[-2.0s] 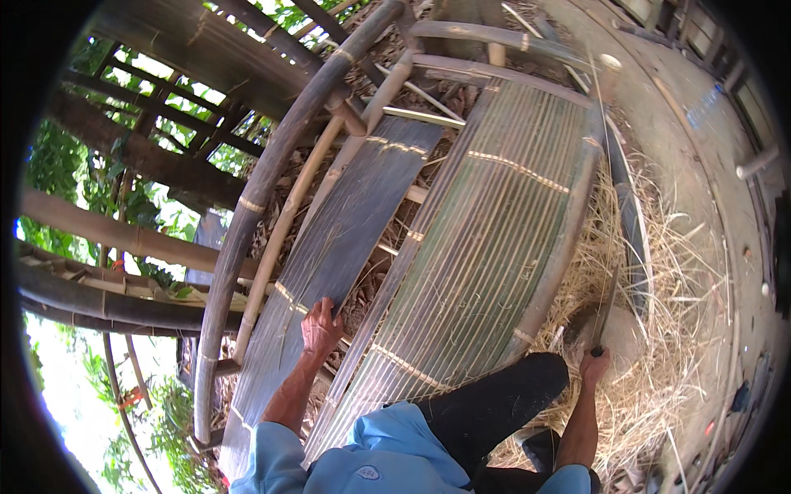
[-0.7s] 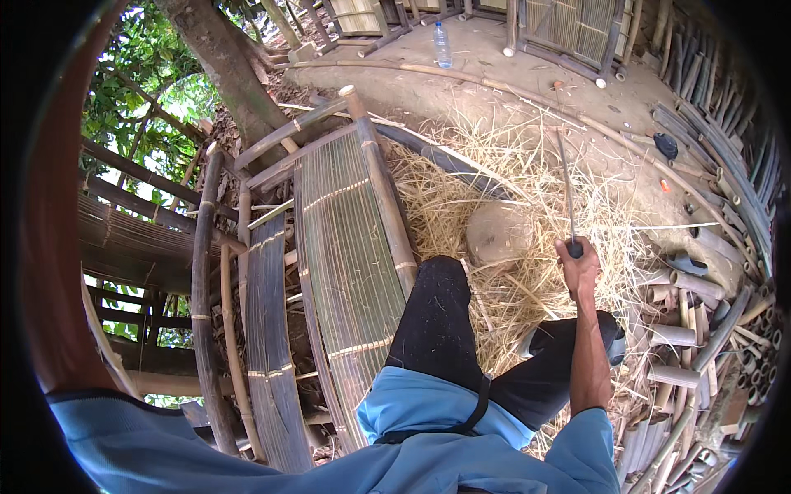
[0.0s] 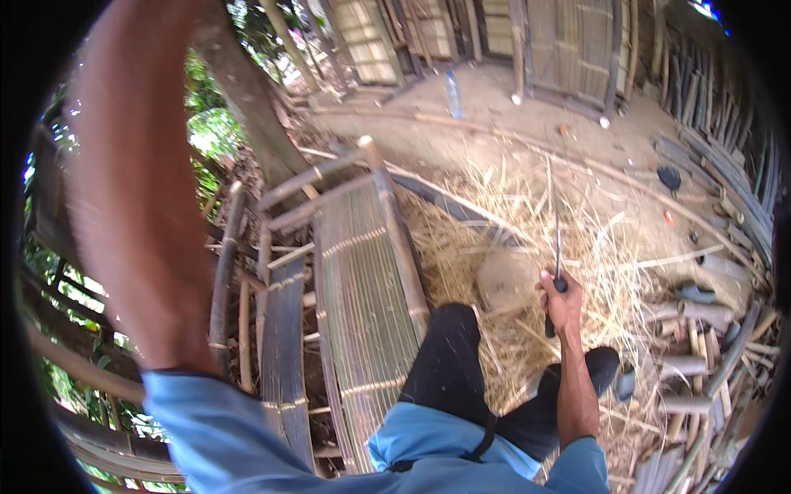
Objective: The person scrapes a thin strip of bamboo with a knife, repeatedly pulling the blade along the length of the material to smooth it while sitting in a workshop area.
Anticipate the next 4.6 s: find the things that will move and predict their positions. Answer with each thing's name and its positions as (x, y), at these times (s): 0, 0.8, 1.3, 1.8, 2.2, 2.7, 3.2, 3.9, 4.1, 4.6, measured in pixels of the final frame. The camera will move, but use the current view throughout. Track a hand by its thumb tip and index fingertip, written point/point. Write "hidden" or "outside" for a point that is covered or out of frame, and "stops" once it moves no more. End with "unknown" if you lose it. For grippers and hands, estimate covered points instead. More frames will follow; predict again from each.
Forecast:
long knife with black handle: (556, 247) (570, 244) (503, 231) (533, 267) (532, 264) (509, 180) (284, 184) (262, 215) (263, 209) (320, 238)
long thin bamboo strip: hidden (323, 257) (288, 235) (238, 202) (244, 148) (280, 150) (293, 215) (280, 235) (265, 240) (270, 81)
right hand: (547, 271)/(548, 271) (550, 233)/(552, 237) (488, 241)/(494, 232) (518, 284)/(527, 274) (519, 290)/(529, 279) (519, 283)/(536, 236) (382, 370)/(383, 294) (349, 367)/(353, 308) (356, 351)/(378, 319) (363, 301)/(382, 279)

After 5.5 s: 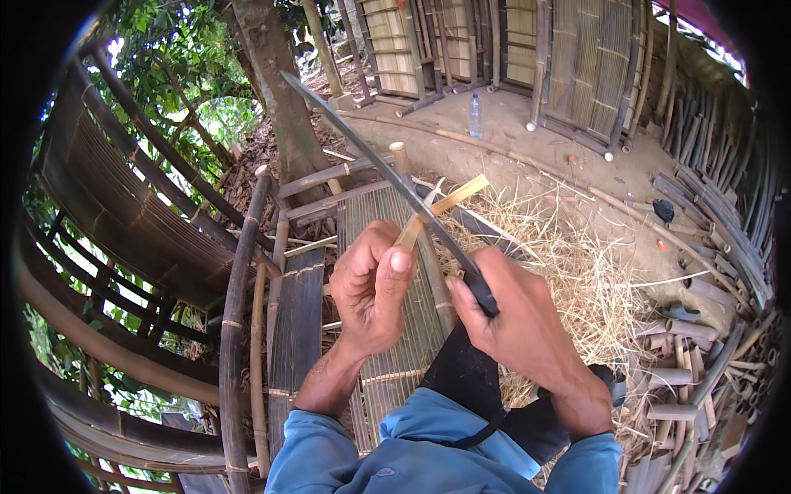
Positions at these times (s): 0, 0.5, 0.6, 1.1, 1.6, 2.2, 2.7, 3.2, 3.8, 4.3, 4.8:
long knife with black handle: (408, 194) (409, 204) (391, 170) (416, 195) (386, 177) (477, 168) (450, 195) (388, 175) (440, 186) (472, 134) (519, 171)
long thin bamboo strip: (415, 226) (407, 233) (403, 232) (418, 234) (409, 236) (472, 147) (445, 131) (451, 145) (445, 149) (472, 135) (514, 115)
left hand: (395, 252)/(399, 275) (391, 263)/(396, 281) (388, 263)/(393, 279) (404, 264)/(399, 287) (395, 270)/(389, 292) (500, 120)/(483, 138) (365, 109)/(384, 147) (411, 130)/(413, 158) (389, 139)/(409, 152) unknown
right hand: (452, 289)/(476, 277) (441, 282)/(459, 266) (443, 276)/(466, 264) (450, 265)/(468, 258) (450, 280)/(468, 264) (489, 188)/(497, 182) (465, 213)/(470, 213) (440, 195)/(440, 192) (459, 206)/(459, 202) (502, 164)/(505, 166) (557, 203)/(559, 206)

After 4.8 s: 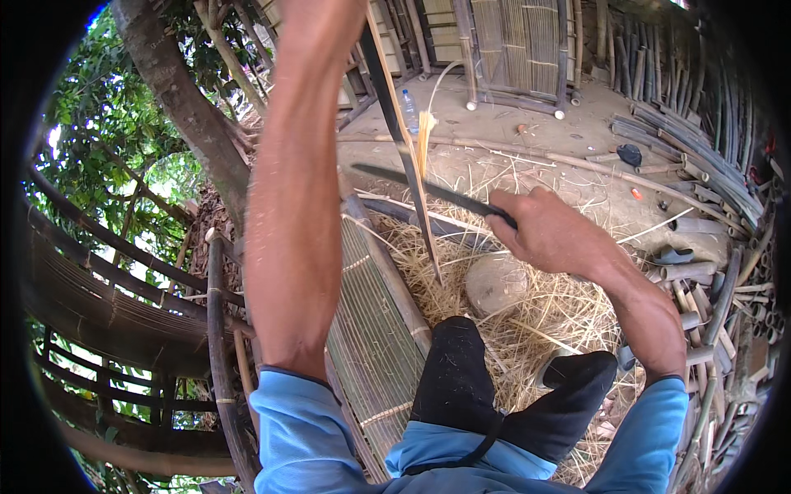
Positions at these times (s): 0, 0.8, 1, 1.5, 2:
long knife with black handle: (442, 193) (445, 195) (454, 239) (430, 290) (474, 325)
long thin bamboo strip: (403, 142) (454, 167) (456, 173) (407, 248) (395, 302)
right hand: (497, 220)/(502, 219) (477, 222)/(481, 232) (478, 264)/(482, 266) (454, 325)/(470, 316) (488, 366)/(504, 357)

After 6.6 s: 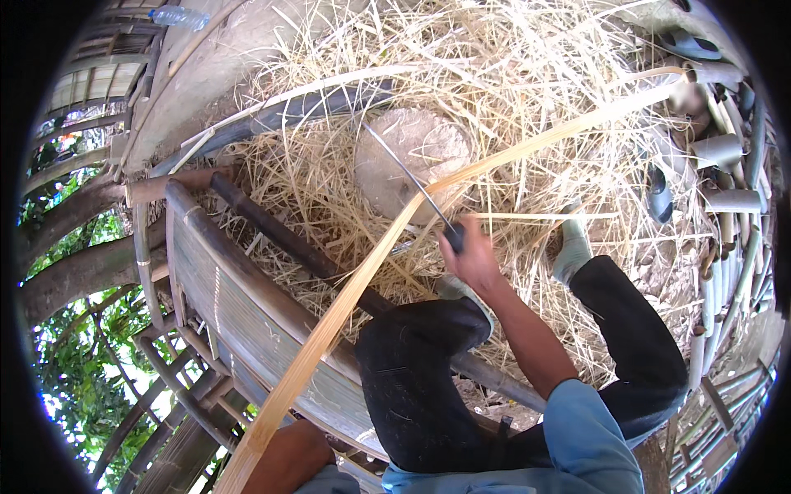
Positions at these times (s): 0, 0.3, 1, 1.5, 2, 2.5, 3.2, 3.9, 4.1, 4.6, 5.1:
long knife with black handle: (414, 183) (421, 176) (230, 410) (297, 429) (268, 379) (447, 198) (230, 452) (351, 330) (401, 282) (442, 199) (253, 448)
long thin bamboo strip: hidden hidden outside (264, 487) (263, 453) (260, 390) outside (282, 477) (286, 437) (284, 401) (260, 483)
right hand: (440, 239)/(459, 223) (447, 237)/(462, 220) (352, 464)/(348, 450) (367, 455)/(366, 446) (376, 386)/(385, 379) (476, 250)/(484, 240) (368, 483)/(360, 472) (404, 372)/(420, 368) (418, 325)/(429, 318) (474, 241)/(477, 229) (378, 454)/(353, 450)

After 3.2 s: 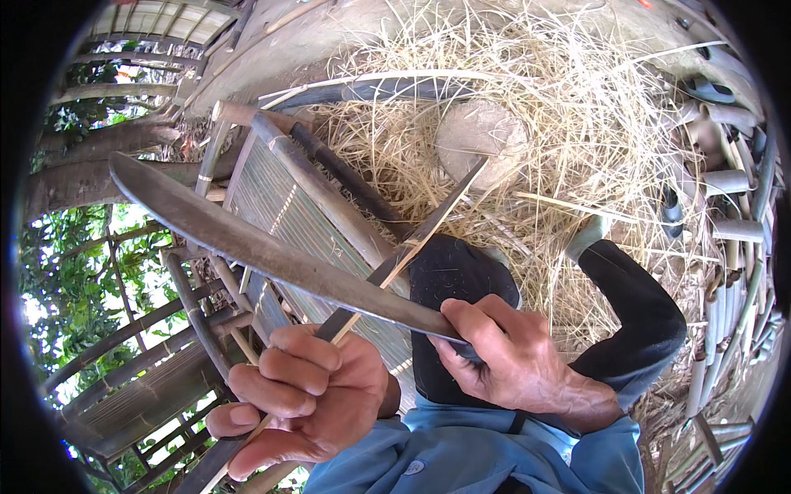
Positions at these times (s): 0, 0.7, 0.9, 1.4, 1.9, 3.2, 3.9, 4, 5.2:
long knife with black handle: (309, 274) (441, 215) (477, 202) (500, 176) (325, 291) (382, 264) (481, 202) (505, 179) (409, 166)
long thin bamboo strip: (371, 287) (382, 278) (389, 254) (379, 246) (363, 270) (340, 285) (366, 248) (364, 236) (349, 163)
left hand: (243, 476)/(247, 423) (232, 465)/(263, 424) (211, 449)/(254, 412) (178, 431)/(222, 403) (212, 443)/(204, 399) (218, 457)/(233, 414) (195, 438)/(229, 401) (174, 426)/(208, 386) (379, 313)/(377, 286)
right hand: (442, 335)/(450, 300) (474, 261)/(489, 258) (482, 241)/(492, 235) (520, 214)/(524, 205) (448, 319)/(436, 297) (438, 306)/(443, 286) (500, 228)/(503, 217) (518, 222)/(522, 212) (469, 250)/(523, 227)

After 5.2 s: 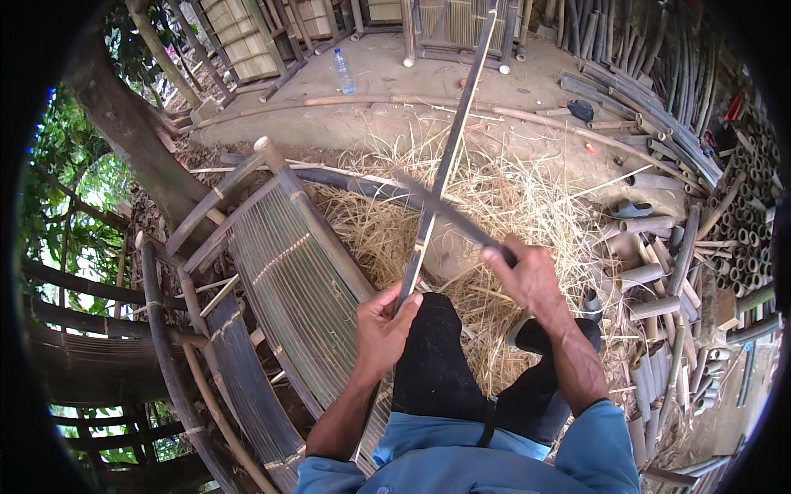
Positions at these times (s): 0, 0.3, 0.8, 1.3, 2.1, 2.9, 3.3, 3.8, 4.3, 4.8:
long knife with black handle: (455, 217) (408, 267) (416, 218) (452, 209) (428, 306) (410, 335) (458, 225) (414, 274) (417, 314) (519, 170)
long thin bamboo strip: (433, 204) (423, 231) (398, 233) (414, 246) (425, 230) (417, 242) (423, 234) (408, 278) (416, 275) (446, 261)
left hand: (417, 299)/(417, 283) (409, 312)/(412, 300) (383, 367)/(380, 351) (378, 391)/(385, 383) (394, 376)/(396, 364) (395, 376)/(389, 353) (393, 407)/(384, 381) (390, 368)/(394, 351) (397, 374)/(397, 349) (363, 436)/(369, 420)
right hand: (482, 258)/(502, 261) (440, 303)/(474, 291) (439, 242)/(463, 247) (474, 235)/(491, 242) (443, 313)/(468, 302) (427, 345)/(453, 328) (484, 246)/(496, 250) (444, 298)/(465, 296) (433, 327)/(459, 316) (527, 191)/(532, 214)

